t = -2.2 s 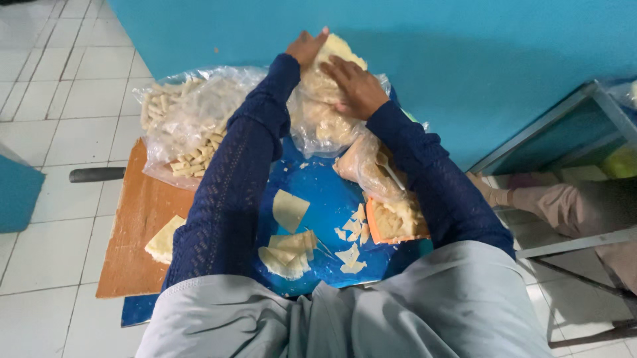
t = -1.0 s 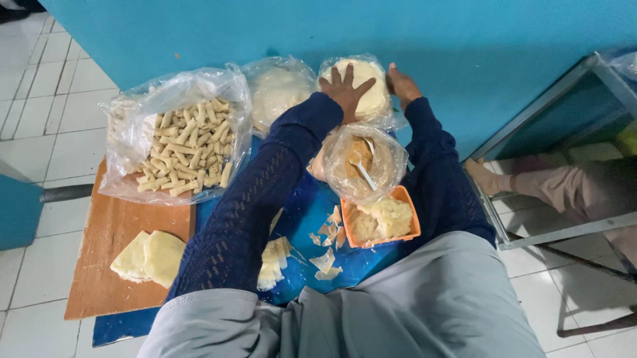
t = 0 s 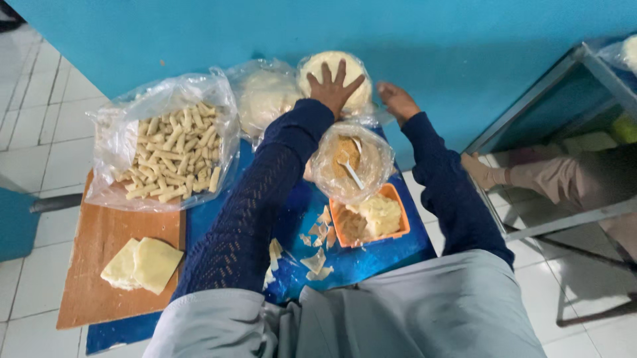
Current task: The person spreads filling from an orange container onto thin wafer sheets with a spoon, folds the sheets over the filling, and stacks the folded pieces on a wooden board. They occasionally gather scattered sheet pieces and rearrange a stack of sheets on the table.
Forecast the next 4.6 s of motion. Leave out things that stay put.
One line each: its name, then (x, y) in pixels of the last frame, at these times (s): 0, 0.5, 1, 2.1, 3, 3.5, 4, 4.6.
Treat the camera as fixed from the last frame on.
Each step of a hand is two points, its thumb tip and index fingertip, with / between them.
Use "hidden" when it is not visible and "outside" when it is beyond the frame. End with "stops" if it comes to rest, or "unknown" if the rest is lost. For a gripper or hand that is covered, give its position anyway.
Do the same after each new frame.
stack of round pastry sheets: (336, 80) (334, 80) (334, 77) (309, 126) stops
thin pastry sheet: (261, 261) (261, 261) (261, 261) (261, 261) (260, 256) (257, 256) (245, 248) (231, 275)
left hand: (349, 116)/(372, 66) (347, 94)/(374, 61) (344, 115)/(369, 72) (269, 155)/(268, 135) (276, 237)/(268, 224) (280, 225)/(279, 221) (262, 202)/(261, 191) (266, 185)/(270, 175)
right hand: (366, 73)/(367, 61) (345, 116)/(361, 94) (327, 114)/(318, 112) (354, 121)/(340, 116) (293, 236)/(293, 231) (299, 230)/(301, 227) (288, 210)/(291, 208) (295, 211)/(294, 202)

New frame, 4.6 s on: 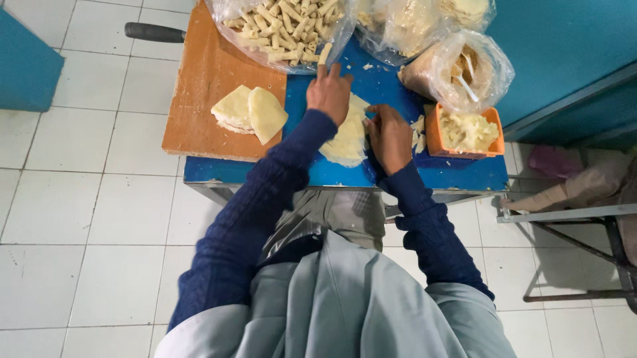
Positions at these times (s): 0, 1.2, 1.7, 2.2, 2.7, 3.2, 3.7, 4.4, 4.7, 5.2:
white plastic spoon: (466, 86) (466, 86) (466, 86) (466, 86) (466, 86) (464, 84) (463, 85) (462, 88) (460, 92) (472, 99)
thin pastry sheet: (344, 156) (368, 164) (340, 167) (344, 167) stops
left hand: (340, 92)/(346, 83) (327, 138)/(332, 137) (330, 132)/(329, 131) (334, 136)/(332, 127) (331, 165)/(321, 155) (328, 164)/(326, 160) (324, 162)/(326, 154) (321, 165)/(325, 150) stops
right hand: (368, 122)/(371, 111) (379, 166)/(383, 139) (353, 166)/(357, 139) (365, 162)/(367, 137) (451, 152)/(463, 132) (469, 92)/(473, 92) (469, 89)/(470, 85) (472, 91)/(473, 92) (467, 93)/(468, 90) (487, 113)/(481, 108)

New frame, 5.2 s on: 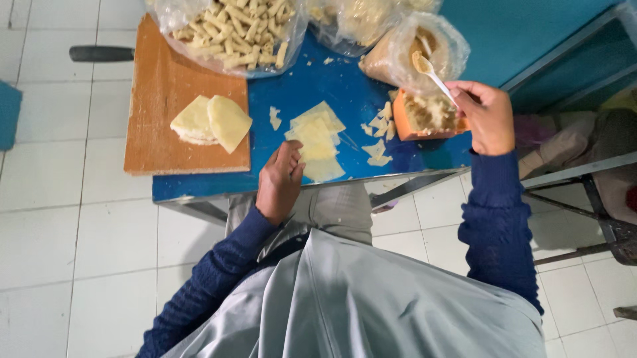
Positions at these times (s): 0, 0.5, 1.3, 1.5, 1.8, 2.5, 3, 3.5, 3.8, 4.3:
white plastic spoon: (436, 80) (344, 170) (391, 137) (442, 52) (425, 68) stops
left hand: (301, 165)/(300, 146) (305, 165)/(304, 144) (311, 174)/(316, 151) (311, 174)/(317, 153) (313, 172)/(315, 155) (313, 173)/(318, 162) (311, 169)/(317, 163) (312, 164)/(318, 158) (320, 174)/(319, 168) (320, 171)/(316, 168)
right hand: (453, 92)/(446, 87) (368, 178)/(361, 170) (418, 151)/(415, 143) (459, 53)/(454, 51) (381, 149)/(381, 147) (347, 176)/(344, 163) (330, 177)/(333, 159) (331, 163)/(330, 157) (328, 170)/(330, 164) (329, 168)/(329, 165)

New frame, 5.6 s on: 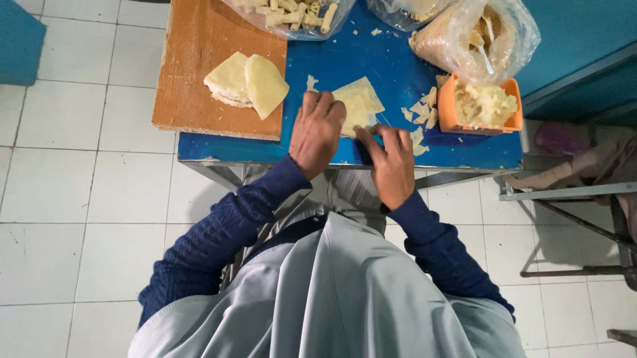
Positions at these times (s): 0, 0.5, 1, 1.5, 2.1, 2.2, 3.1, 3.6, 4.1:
white plastic spoon: (484, 56) (484, 56) (484, 56) (480, 55) (489, 61) (481, 65) (495, 57) (365, 124) (362, 128)
thin pastry sheet: (350, 133) (351, 126) (368, 47) hidden hidden hidden hidden hidden hidden
left hand: (341, 123)/(341, 116) (344, 125)/(346, 116) (336, 125)/(329, 108) (331, 121)/(328, 110) (329, 122)/(325, 111) (329, 121)/(325, 110) (328, 125)/(325, 102) (330, 121)/(329, 101) (337, 121)/(337, 103)
right hand: (376, 150)/(358, 127) (370, 139)/(362, 122) (386, 47)/(374, 41) (489, 56)/(496, 55) (505, 71)/(500, 70) (493, 70)/(491, 66) (511, 80)/(507, 72) (390, 136)/(384, 127) (394, 143)/(381, 131)

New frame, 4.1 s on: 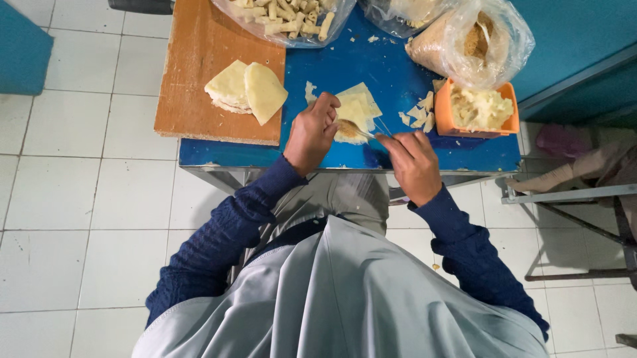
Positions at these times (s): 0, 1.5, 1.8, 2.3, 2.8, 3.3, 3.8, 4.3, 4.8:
white plastic spoon: (360, 132) (479, 60) (479, 60) (479, 60) (479, 60) (479, 60) (479, 60) (476, 61) (473, 61)
thin pastry sheet: (349, 127) (346, 131) (349, 123) (346, 126) (346, 121) (344, 109) (346, 100) hidden hidden
left hand: (337, 126)/(336, 108) (339, 140)/(342, 127) (341, 121)/(343, 117) (344, 126)/(341, 121) (340, 113)/(339, 113) (330, 141)/(341, 124) (334, 143)/(342, 130) (326, 116)/(336, 99) (325, 96)/(329, 88)
right hand: (393, 147)/(380, 135) (355, 134)/(355, 127) (355, 124)/(356, 118) (348, 129)/(352, 121) (355, 124)/(355, 115) (363, 117)/(351, 95) (354, 101)/(347, 73) outside (499, 59)/(495, 57)

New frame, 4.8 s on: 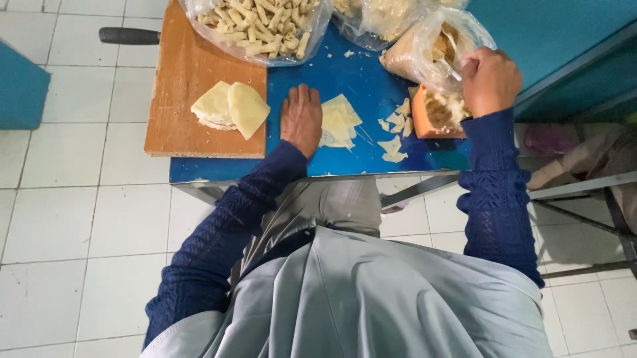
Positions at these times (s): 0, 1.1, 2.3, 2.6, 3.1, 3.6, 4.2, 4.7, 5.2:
white plastic spoon: (448, 68) (459, 59) (341, 157) (399, 137) (449, 62) stops
thin pastry sheet: (336, 125) (342, 143) (332, 148) (336, 148) (335, 149) (333, 148) (332, 153) (330, 152) (325, 151)
left hand: (311, 110)/(314, 102) (325, 117)/(325, 112) (312, 146)/(306, 118) (323, 149)/(320, 124) (320, 164)/(322, 135) (320, 164)/(324, 139) (326, 171)/(329, 142) (323, 157)/(324, 148) (323, 153)/(323, 146)
right hand: (472, 64)/(468, 62) (478, 78)/(474, 72) (371, 179)/(364, 165) (425, 155)/(423, 148) (389, 142)/(389, 133) (356, 164)/(357, 159) (348, 165)/(348, 153) (343, 154)/(342, 151) (333, 153)/(336, 149)

